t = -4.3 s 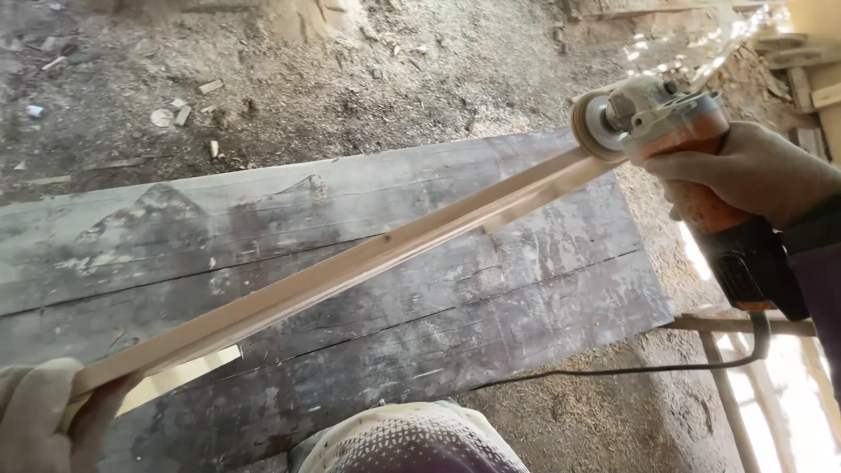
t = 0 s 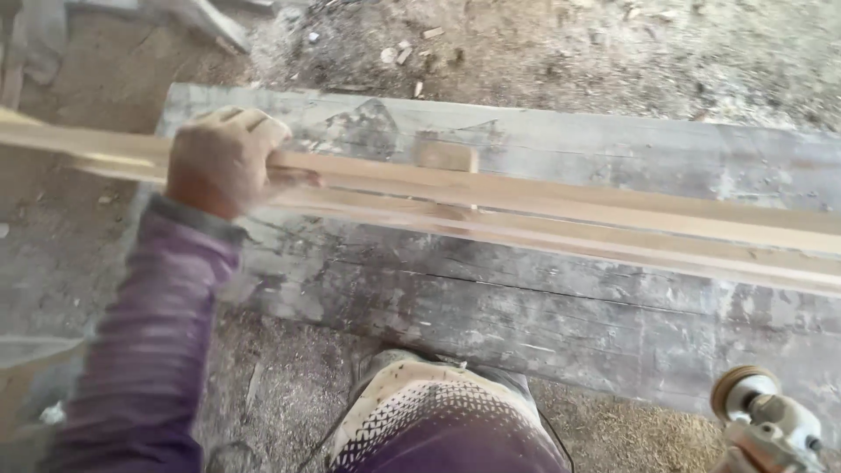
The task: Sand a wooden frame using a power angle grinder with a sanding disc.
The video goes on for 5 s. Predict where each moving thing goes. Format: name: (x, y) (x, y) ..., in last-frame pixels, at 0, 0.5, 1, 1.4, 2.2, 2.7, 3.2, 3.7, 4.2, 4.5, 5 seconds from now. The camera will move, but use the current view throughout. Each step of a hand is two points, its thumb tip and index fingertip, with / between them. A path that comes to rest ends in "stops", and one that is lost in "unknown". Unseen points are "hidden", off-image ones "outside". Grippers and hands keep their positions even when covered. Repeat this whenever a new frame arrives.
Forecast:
slatted wooden frame: (449, 197) (503, 201) (315, 148) (191, 109) (119, 91) (147, 92) (127, 71) (137, 52) (150, 34) (155, 37) (140, 45)
orange angle grinder with sanding disc: hidden hidden hidden (193, 231) (153, 201) (222, 221) (161, 204) (240, 201) (332, 221) (286, 216) (194, 197)
left hand: (316, 176)/(282, 143) (175, 169)/(148, 139) (164, 140)/(145, 134) (143, 119)/(161, 116) (124, 137)/(183, 135) (151, 161)/(186, 160) (128, 129)/(175, 127) (133, 128)/(172, 126) (137, 139)/(158, 127) (135, 140)/(156, 126) (127, 132)/(164, 128)

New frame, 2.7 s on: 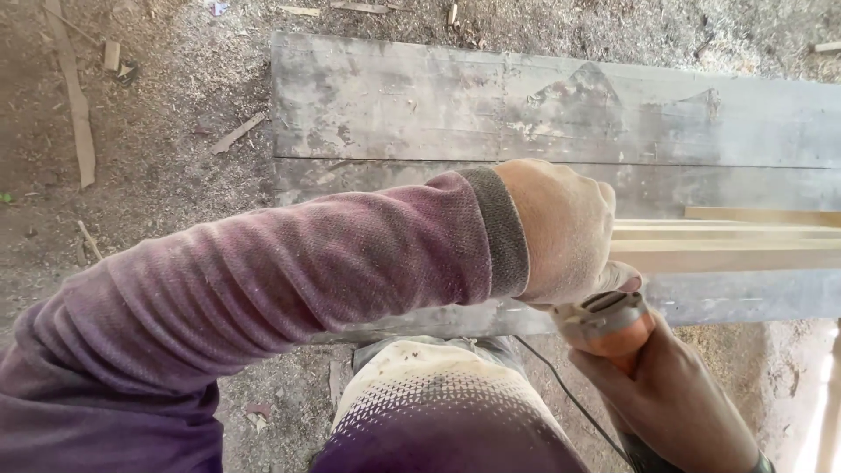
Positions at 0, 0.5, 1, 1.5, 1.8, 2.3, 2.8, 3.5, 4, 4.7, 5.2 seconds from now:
slatted wooden frame: (762, 247) (787, 232) (824, 208) outside outside outside outside outside outside outside (838, 254)
orange angle grinder with sanding disc: (615, 331) (501, 328) (653, 308) (746, 309) (684, 309) (577, 313) (771, 318) outside (820, 308) outside outside
left hand: (569, 293)/(551, 264) (627, 276)/(552, 221) (608, 266)/(543, 219) (589, 275)/(526, 225) (581, 276)/(522, 224) (592, 272)/(541, 226) (517, 282)/(504, 245) (663, 281)/(630, 257) (667, 290)/(635, 261) (631, 294)/(599, 270) (663, 297)/(642, 284)
right hand: (575, 351)/(608, 307) (480, 353)/(520, 309) (609, 318)/(634, 287) (709, 295)/(708, 284) (657, 292)/(664, 287) (560, 329)/(589, 297) (729, 320)/(727, 297) outside (789, 315)/(792, 282) (834, 332)/(830, 300) outside

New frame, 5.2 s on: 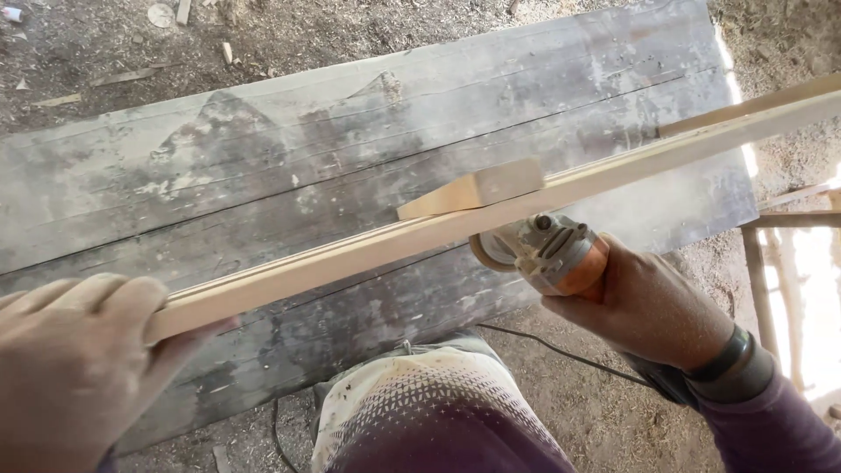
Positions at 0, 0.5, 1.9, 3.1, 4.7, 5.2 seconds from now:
slatted wooden frame: (499, 210) (479, 208) (500, 206) (374, 236) (369, 236) hidden
orange angle grinder with sanding disc: (581, 269) (606, 266) (495, 303) (742, 194) (821, 195) outside
left hand: (207, 342)/(138, 342) (205, 352)/(143, 338) (242, 337)/(175, 325) (269, 323)/(220, 334) (356, 277)/(345, 263) unknown
right hand: (541, 303)/(550, 257) (576, 287)/(579, 251) (472, 337)/(471, 290) (705, 178)/(706, 175) (786, 208)/(779, 195) (839, 190)/(824, 184)

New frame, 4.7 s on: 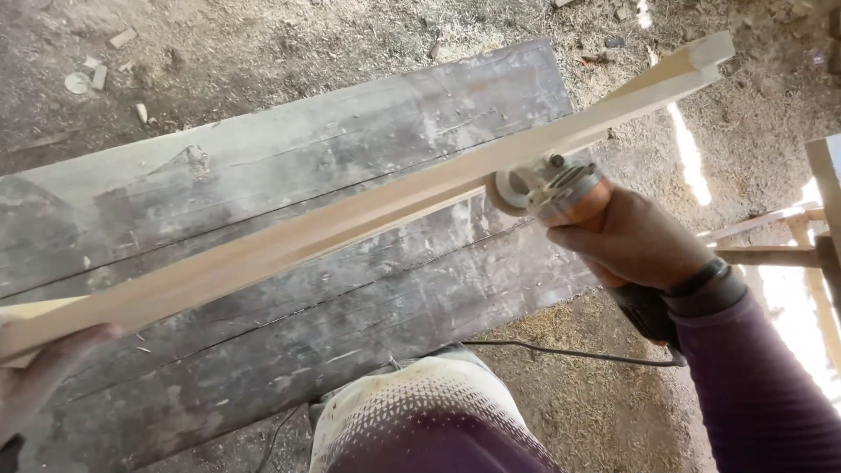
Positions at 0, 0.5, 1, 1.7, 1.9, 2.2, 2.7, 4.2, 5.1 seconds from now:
slatted wooden frame: (131, 302) hidden hidden outside outside outside outside hidden (94, 322)
orange angle grinder with sanding disc: (591, 223) (657, 208) (586, 205) (413, 260) (333, 291) (319, 354) (358, 278) (543, 214) (493, 226)
right hand: (551, 242)/(560, 224) (624, 213)/(624, 206) (556, 210)/(563, 191) (384, 278)/(388, 247) (317, 318)/(317, 295) (307, 388)/(322, 344) (346, 302)/(366, 274) (520, 217)/(526, 202) (470, 229)/(475, 211)

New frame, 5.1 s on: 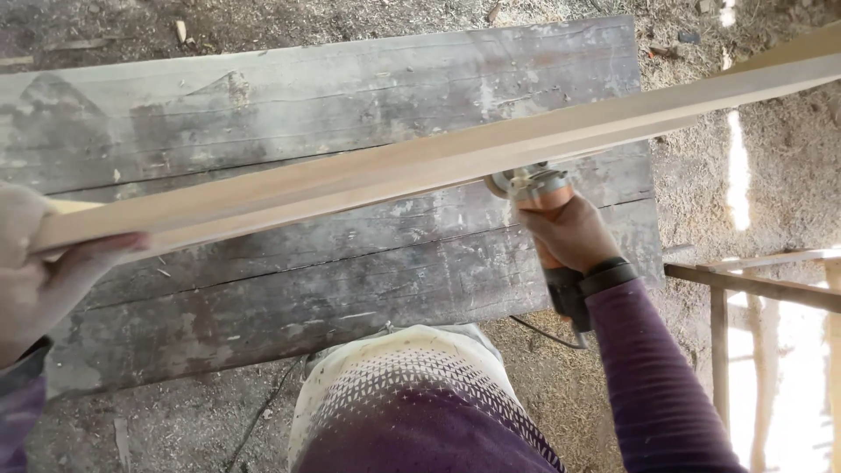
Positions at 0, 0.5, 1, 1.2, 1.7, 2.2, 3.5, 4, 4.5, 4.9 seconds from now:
slatted wooden frame: (145, 226) (166, 216) outside outside outside outside (146, 221) (191, 193) outside outside
orange angle grinder with sanding disc: (549, 221) (443, 231) (416, 231) (509, 219) (362, 257) (250, 290) (410, 285) (308, 285) (191, 287) (58, 322)
left hand: (123, 230)/(121, 219) (209, 233)/(84, 239) (196, 239)/(63, 238) (186, 239)/(62, 238) (208, 193)/(163, 183) (242, 184)/(205, 169) (45, 257)/outside outside outside outside
right hand: (524, 218)/(533, 201) (421, 238)/(432, 218) (393, 250)/(402, 234) (480, 227)/(492, 221) (336, 274)/(361, 256) (227, 299)/(248, 292) (389, 292)/(408, 276) (276, 294)/(308, 277) (163, 293)/(189, 280) (47, 339)/(84, 310)

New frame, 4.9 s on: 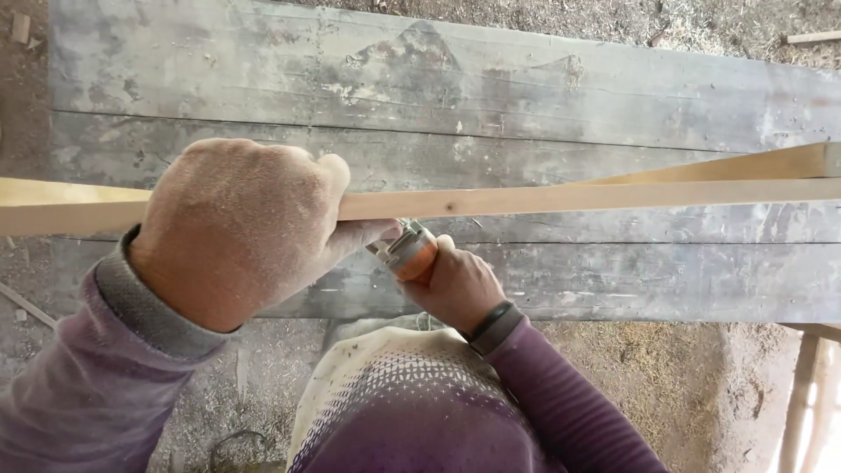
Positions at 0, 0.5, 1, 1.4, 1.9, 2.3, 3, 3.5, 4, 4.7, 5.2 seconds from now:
slatted wooden frame: (736, 191) (689, 213) (401, 247) (235, 202) (243, 186) (275, 183) (474, 184) (634, 232) (688, 250) (706, 232) (752, 239)
orange angle grinder with sanding disc: (417, 260) (574, 270) (368, 277) (238, 274) (241, 280) (337, 254) (478, 268) (508, 273) (356, 291) (456, 462) (499, 462)
left hand: (378, 243)/(293, 217) (379, 240)/(320, 210) (108, 249)/(67, 225) (154, 225)/(132, 194) (158, 243)/(128, 213) (151, 234)/(116, 222) (133, 241)/(121, 204) (115, 247)/(81, 212) (111, 204)/(47, 187) (224, 172)/(237, 122) (268, 295)/(288, 232)
right hand: (411, 275)/(437, 254) (546, 261)/(568, 241) (346, 289)/(381, 270) (225, 286)/(261, 261) (213, 275)/(233, 262) (304, 271)/(338, 247) (443, 260)/(485, 250) (486, 249)/(497, 254) (324, 306)/(360, 289) (450, 445)/(453, 444) (491, 453)/(488, 453)

